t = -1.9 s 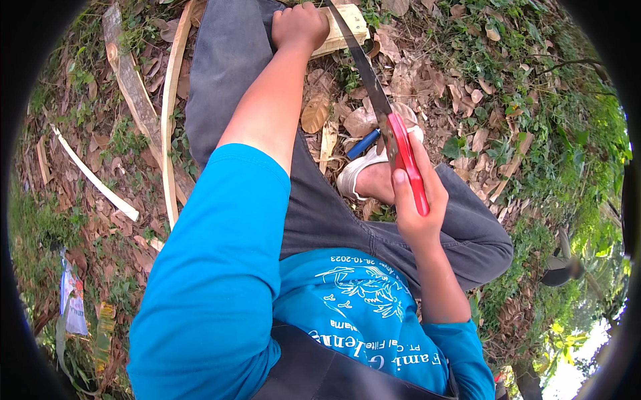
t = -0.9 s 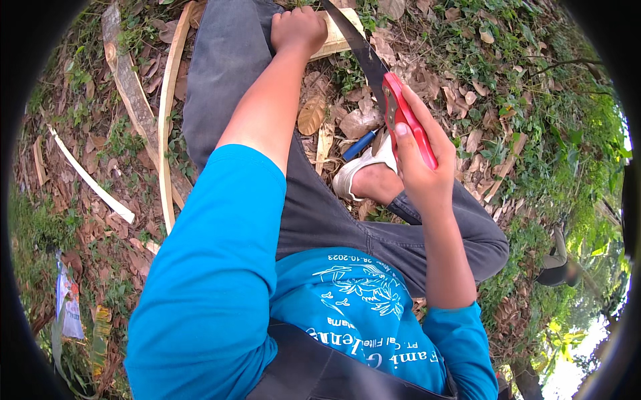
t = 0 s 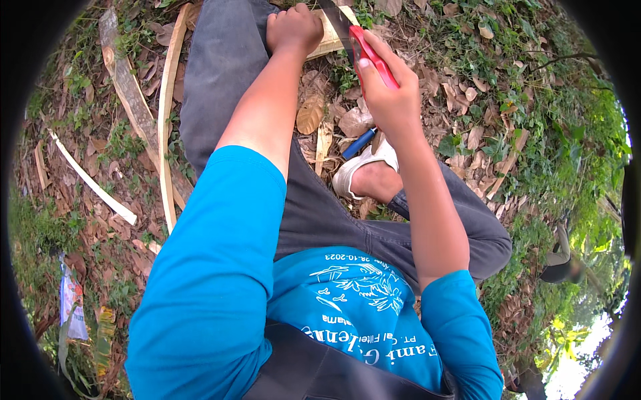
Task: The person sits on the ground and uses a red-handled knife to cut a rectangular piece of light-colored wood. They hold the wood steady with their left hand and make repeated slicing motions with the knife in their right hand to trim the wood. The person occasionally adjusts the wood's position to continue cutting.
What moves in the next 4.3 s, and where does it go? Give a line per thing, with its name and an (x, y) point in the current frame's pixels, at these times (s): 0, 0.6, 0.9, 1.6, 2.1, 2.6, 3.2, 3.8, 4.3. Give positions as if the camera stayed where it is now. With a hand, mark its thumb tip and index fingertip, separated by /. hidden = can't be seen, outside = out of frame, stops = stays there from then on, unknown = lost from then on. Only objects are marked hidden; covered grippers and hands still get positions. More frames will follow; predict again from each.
red-handled curved saw knife: (350, 32) (345, 52) (358, 57) (379, 102) (352, 36) (366, 82) (380, 104) (354, 46) (347, 32)
right hand: (365, 62)/(367, 38) (362, 100)/(367, 65) (377, 95)/(381, 65) (404, 164)/(408, 129) (373, 75)/(377, 49) (379, 128)/(385, 93) (391, 162)/(396, 121) (365, 89)/(370, 58) (359, 74)/(361, 45)

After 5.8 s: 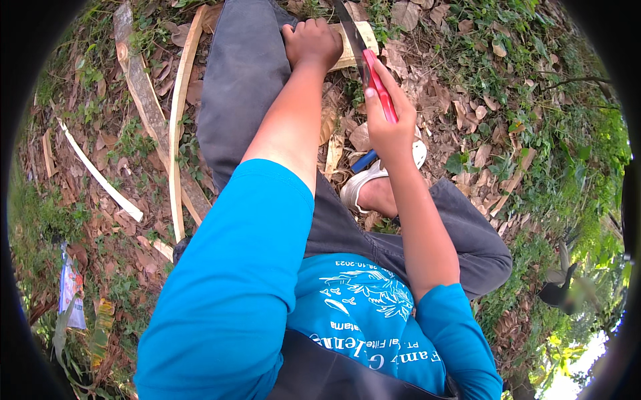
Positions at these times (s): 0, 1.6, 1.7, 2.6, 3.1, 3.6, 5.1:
red-handled curved saw knife: (362, 54) (379, 114) (372, 96) (360, 50) (390, 117) (392, 135) (364, 52)
rectangular light-colored wood block: (335, 47) (334, 47) (333, 47) (333, 42) (335, 50) (336, 59) (344, 63)
left hand: (329, 27)/(319, 29) (325, 30)/(316, 31) (324, 30)/(315, 31) (327, 22)/(316, 24) (327, 31)/(319, 34) (333, 42)/(321, 39) (342, 45)/(335, 44)
right hand: (370, 95)/(375, 67) (384, 160)/(391, 133) (380, 147)/(385, 120) (365, 90)/(371, 62) (397, 170)/(406, 138) (397, 192)/(405, 160) (375, 99)/(378, 70)

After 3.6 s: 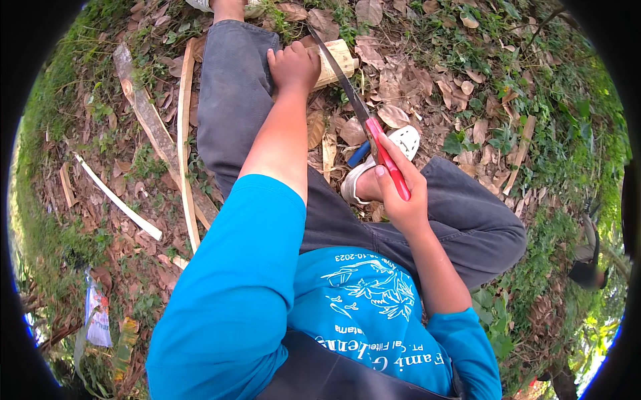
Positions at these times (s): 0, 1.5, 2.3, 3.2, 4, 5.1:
red-handled curved saw knife: (365, 116) (329, 51) (335, 56) (330, 62) (334, 61) (328, 57)
left hand: (309, 50)/(299, 51) (317, 51)/(312, 53) (318, 81)/(299, 45) (302, 91)/(293, 53) (299, 93)/(290, 55) (310, 79)/(302, 47)
right hand: (380, 169)/(382, 138) (347, 90)/(345, 64) (340, 98)/(343, 68) (337, 104)/(340, 70) (344, 101)/(345, 67) (333, 98)/(338, 66)

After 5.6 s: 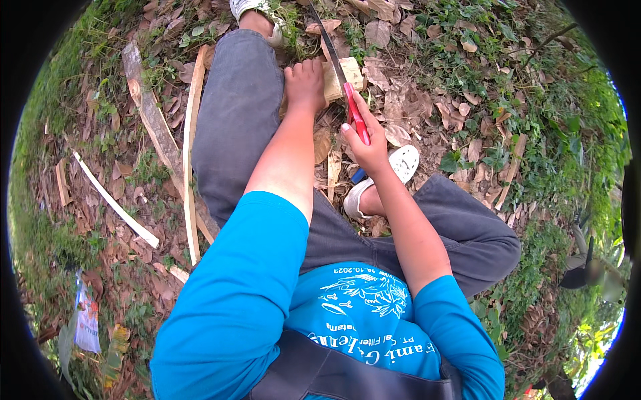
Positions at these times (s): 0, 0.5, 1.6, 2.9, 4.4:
red-handled curved saw knife: (345, 83) (344, 81) (356, 104) (363, 91) (410, 131)
rectangular light-colored wood block: (322, 83) (317, 83) (320, 89) (329, 103) (321, 91)
left hand: (317, 95)/(316, 63) (310, 101)/(306, 63) (311, 99)/(312, 69) (330, 124)/(330, 83) (325, 104)/(319, 71)
right hand: (346, 128)/(354, 94) (348, 125)/(354, 91) (367, 147)/(371, 114) (363, 133)/(372, 103) (420, 184)/(425, 150)

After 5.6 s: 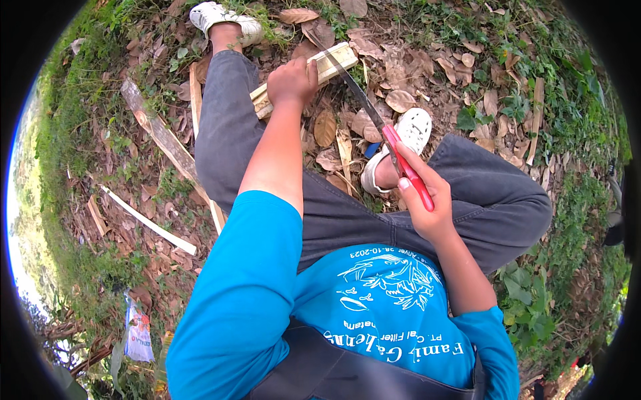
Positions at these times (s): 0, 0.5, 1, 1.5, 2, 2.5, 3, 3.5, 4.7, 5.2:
red-handled curved saw knife: (382, 126) (331, 54) (381, 132) (365, 104) (324, 49) (364, 102) (337, 66) (403, 131) (331, 55) (340, 69)
right hand: (403, 182)/(398, 146) (347, 87)/(342, 63) (409, 189)/(402, 152) (393, 149)/(386, 114) (337, 70)/(332, 46) (394, 145)/(386, 107) (360, 100)/(349, 68) (437, 188)/(428, 148) (354, 83)/(343, 59) (360, 104)/(352, 72)

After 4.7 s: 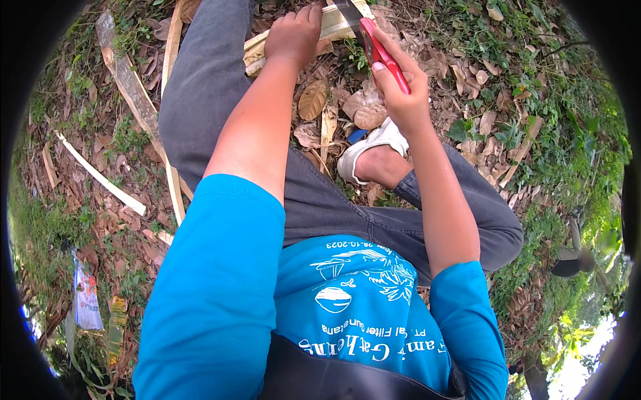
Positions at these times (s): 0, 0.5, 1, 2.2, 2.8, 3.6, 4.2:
red-handled curved saw knife: (361, 26) (366, 45) (402, 139) (379, 36) (379, 42) (361, 25) (363, 22)
rectangular light-colored wood block: (307, 35) (307, 40) (308, 39) (311, 31) (311, 40) (309, 36) (318, 25)
left hand: (325, 37)/(315, 10) (321, 48)/(313, 17) (321, 45)/(310, 22) (332, 40)/(317, 5) (333, 49)/(312, 15) (328, 26)/(307, 12) (326, 22)/(310, 7)
right hand: (376, 65)/(372, 35) (375, 91)/(379, 53) (409, 210)/(418, 167) (387, 88)/(393, 52) (389, 94)/(400, 58) (366, 74)/(372, 40) (368, 73)/(372, 39)

